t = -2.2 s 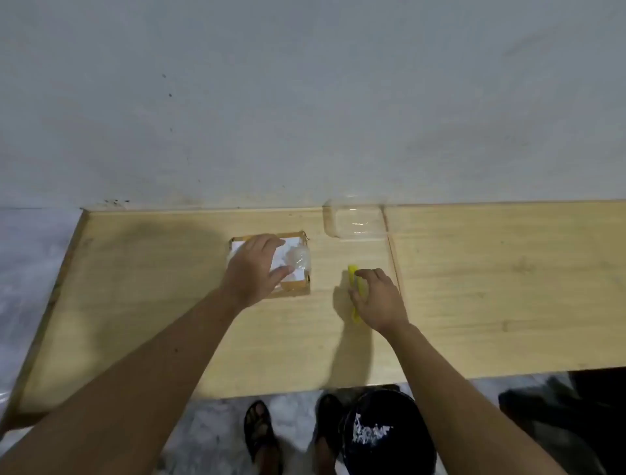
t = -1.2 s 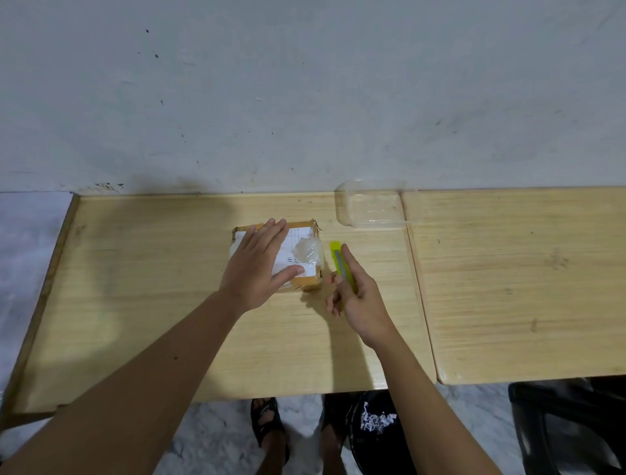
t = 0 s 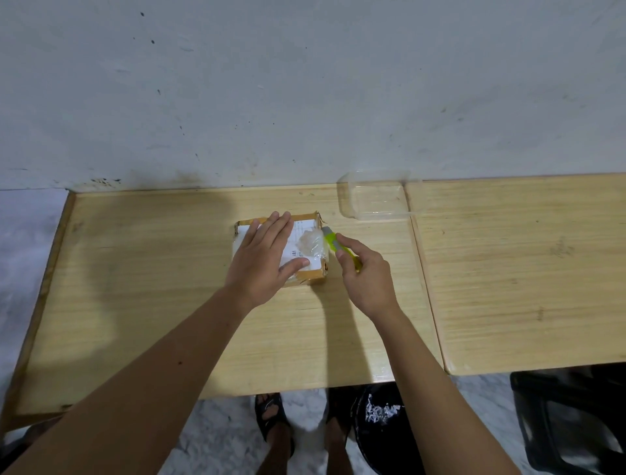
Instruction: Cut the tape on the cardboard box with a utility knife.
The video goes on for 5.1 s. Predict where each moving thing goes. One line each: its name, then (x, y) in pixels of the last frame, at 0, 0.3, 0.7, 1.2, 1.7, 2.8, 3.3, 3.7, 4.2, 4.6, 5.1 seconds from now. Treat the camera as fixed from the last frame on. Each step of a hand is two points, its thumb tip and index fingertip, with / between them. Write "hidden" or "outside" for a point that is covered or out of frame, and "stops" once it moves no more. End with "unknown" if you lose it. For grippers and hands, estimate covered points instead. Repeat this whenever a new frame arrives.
cardboard box with white label: (281, 249) (281, 249) (281, 249) (294, 257) (298, 268) (298, 266) (300, 266) (302, 262) (298, 261) (300, 266) (301, 274)
yellow-green utility knife: (343, 251) (345, 256) (346, 280) (366, 292) (373, 305) (347, 288) (337, 326) (354, 313) (373, 302) (374, 304) (367, 294)
left hand: (304, 257)/(286, 219) (304, 257)/(286, 220) (303, 255)/(286, 220) (327, 250)/(287, 230) (332, 255)/(331, 222) (318, 239)/(304, 220) (320, 240)/(305, 221) (313, 230)/(292, 216) (328, 260)/(338, 245) (328, 248)/(327, 239) (324, 246)/(316, 236)
right hand: (341, 248)/(337, 234) (346, 256)/(336, 242) (349, 283)/(340, 263) (367, 294)/(365, 275) (372, 308)/(373, 287) (349, 291)/(347, 268) (338, 325)/(332, 297) (357, 318)/(354, 292) (377, 308)/(376, 282) (376, 311)/(377, 285) (369, 298)/(369, 274)

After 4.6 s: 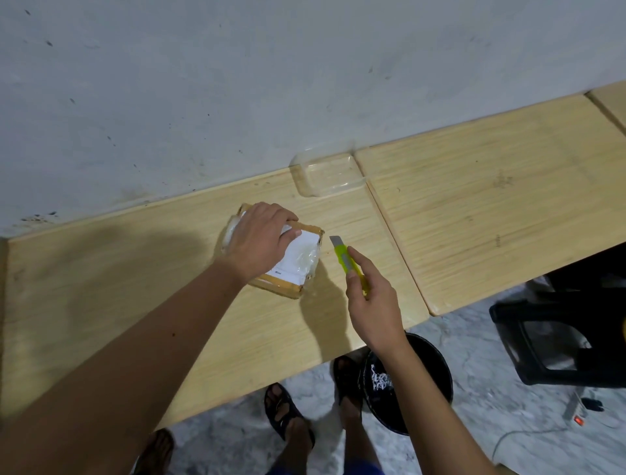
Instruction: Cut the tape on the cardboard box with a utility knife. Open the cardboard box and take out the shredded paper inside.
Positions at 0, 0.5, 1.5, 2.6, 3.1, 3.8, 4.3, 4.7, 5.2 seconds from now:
cardboard box with white label: (272, 252) (274, 259) (276, 257) (275, 257) (275, 258) (276, 257) (278, 258) (274, 259) (241, 230)
yellow-green utility knife: (350, 264) (342, 258) (347, 280) (352, 250) (371, 227) (399, 217) stops
left hand: (295, 227)/(292, 219) (291, 226)/(280, 219) (291, 225)/(281, 220) (290, 226)/(282, 220) (290, 228)/(281, 222) (289, 229)/(278, 221) (289, 225)/(276, 212) (294, 270)/(231, 231) (226, 232)/(177, 226)
right hand: (354, 272)/(349, 247) (345, 262)/(339, 241) (350, 284)/(335, 259) (345, 255)/(357, 239) (368, 229)/(372, 221) (393, 218)/(401, 212) (335, 213)/(343, 197) (301, 242)/(301, 214) (273, 261)/(281, 247)

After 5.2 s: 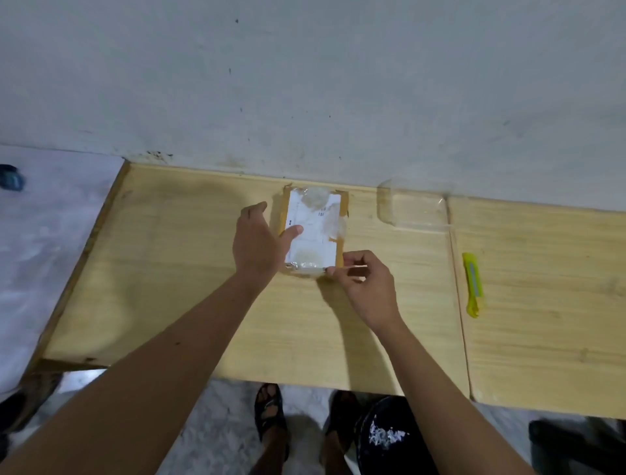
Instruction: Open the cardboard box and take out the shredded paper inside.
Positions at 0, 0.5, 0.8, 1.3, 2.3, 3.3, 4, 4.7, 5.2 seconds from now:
cardboard box with white label: (314, 230) (278, 230) (271, 233) (278, 231) (292, 236) stops
left hand: (300, 226)/(261, 205) (260, 229)/(245, 216) (267, 250)/(223, 224) (276, 281)/(226, 219) (270, 283)/(251, 229) (271, 278)/(254, 223) (271, 269)/(249, 222) stops
right hand: (331, 270)/(343, 260) (272, 282)/(287, 275) (311, 225)/(318, 215) (313, 251)/(304, 209) (329, 190)/(338, 189) (292, 252)/(286, 216) (293, 258)/(293, 230) (291, 256)/(291, 224) (298, 252)/(292, 206)

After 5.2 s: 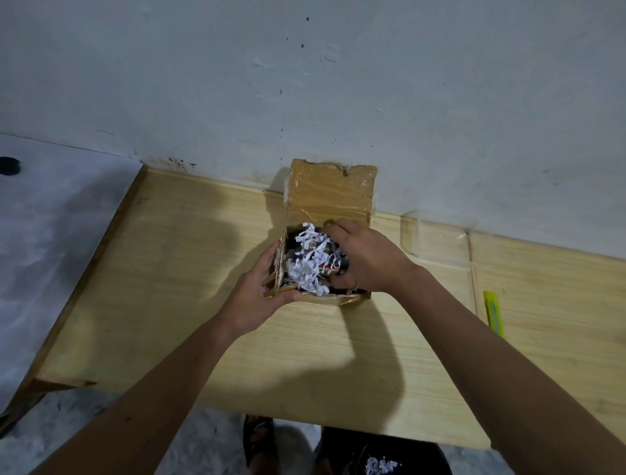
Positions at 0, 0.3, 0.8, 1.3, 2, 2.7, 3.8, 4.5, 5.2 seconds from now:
bunch of white shredded paper: (314, 260) (335, 253) (411, 294) (391, 317) (411, 326) (408, 324) (417, 309) stops
left hand: (300, 297)/(280, 242) (300, 299)/(281, 244) (304, 300)/(293, 244) (302, 298)/(287, 245) (301, 300)/(286, 245) (296, 299)/(284, 245) stops
right hand: (329, 281)/(324, 232) (354, 275)/(350, 219) (417, 318)/(420, 278) (392, 342)/(397, 294) (379, 294)/(381, 268) (397, 297)/(400, 292) (313, 274)/(315, 258) (295, 281)/(295, 265) (293, 279)/(293, 274)

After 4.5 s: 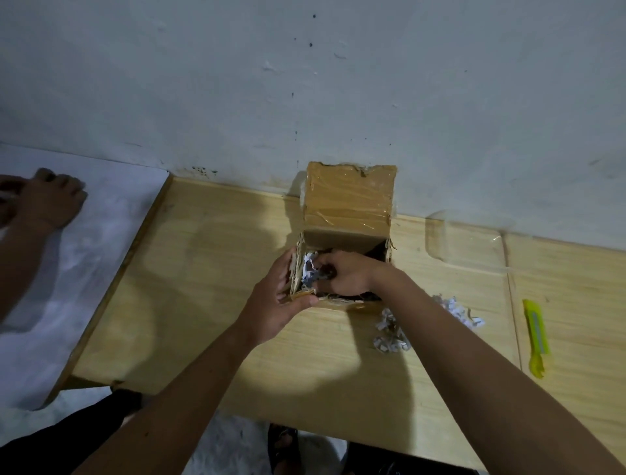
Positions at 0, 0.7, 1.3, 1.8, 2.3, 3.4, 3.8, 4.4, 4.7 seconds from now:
cardboard box with white label: (342, 268) (345, 269) (344, 268) (344, 269) (346, 269) (347, 273) (272, 232) (344, 250) (344, 249)
bunch of white shredded paper: (430, 321) (430, 321) (430, 321) (430, 321) (430, 321) (430, 321) (430, 321) (466, 331) (475, 338)
left hand: (315, 303)/(296, 250) (317, 304)/(298, 251) (317, 303)/(297, 251) (318, 303)/(301, 252) (322, 303)/(301, 250) (319, 304)/(300, 255) (318, 296)/(297, 251) (320, 276)/(302, 237) (322, 277)/(297, 235)
right hand: (312, 285)/(313, 269) (310, 283)/(310, 278) (311, 277)/(304, 276) (308, 267)/(311, 253) (335, 265)/(330, 262) (321, 299)/(310, 292) (332, 275)/(327, 271) (438, 299)/(435, 288) (440, 313)/(436, 300)

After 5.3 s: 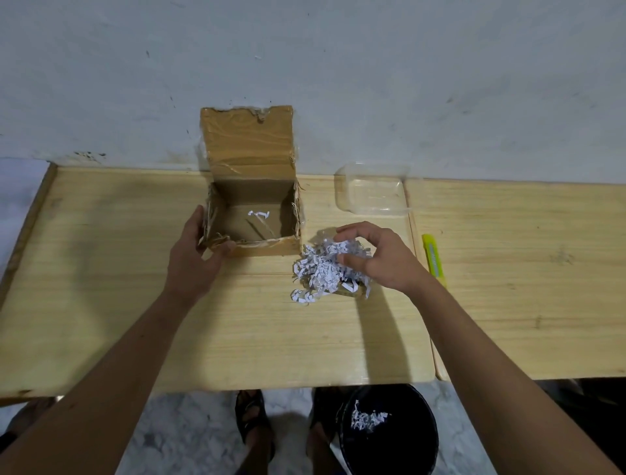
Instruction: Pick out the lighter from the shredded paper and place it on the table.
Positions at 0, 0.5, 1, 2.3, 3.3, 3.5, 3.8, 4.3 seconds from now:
bunch of white shredded paper: (330, 267) (331, 263) (339, 262) (348, 251) (343, 246) (344, 250) (351, 251) (350, 253)
green lighter on cardboard pack with red stripe: hidden hidden hidden (342, 290) (382, 262) (392, 253) (406, 231) (400, 227)
left hand: (230, 246)/(201, 210) (295, 260)/(285, 217) (339, 293)/(335, 246) (344, 258)/(333, 243) (337, 262)/(332, 248) stops
right hand: (340, 258)/(338, 241) (348, 278)/(346, 251) (351, 296)/(350, 255) (354, 303)/(354, 284) (395, 274)/(399, 257) (403, 266)/(408, 250) (419, 245)/(422, 229) (412, 237)/(411, 221)

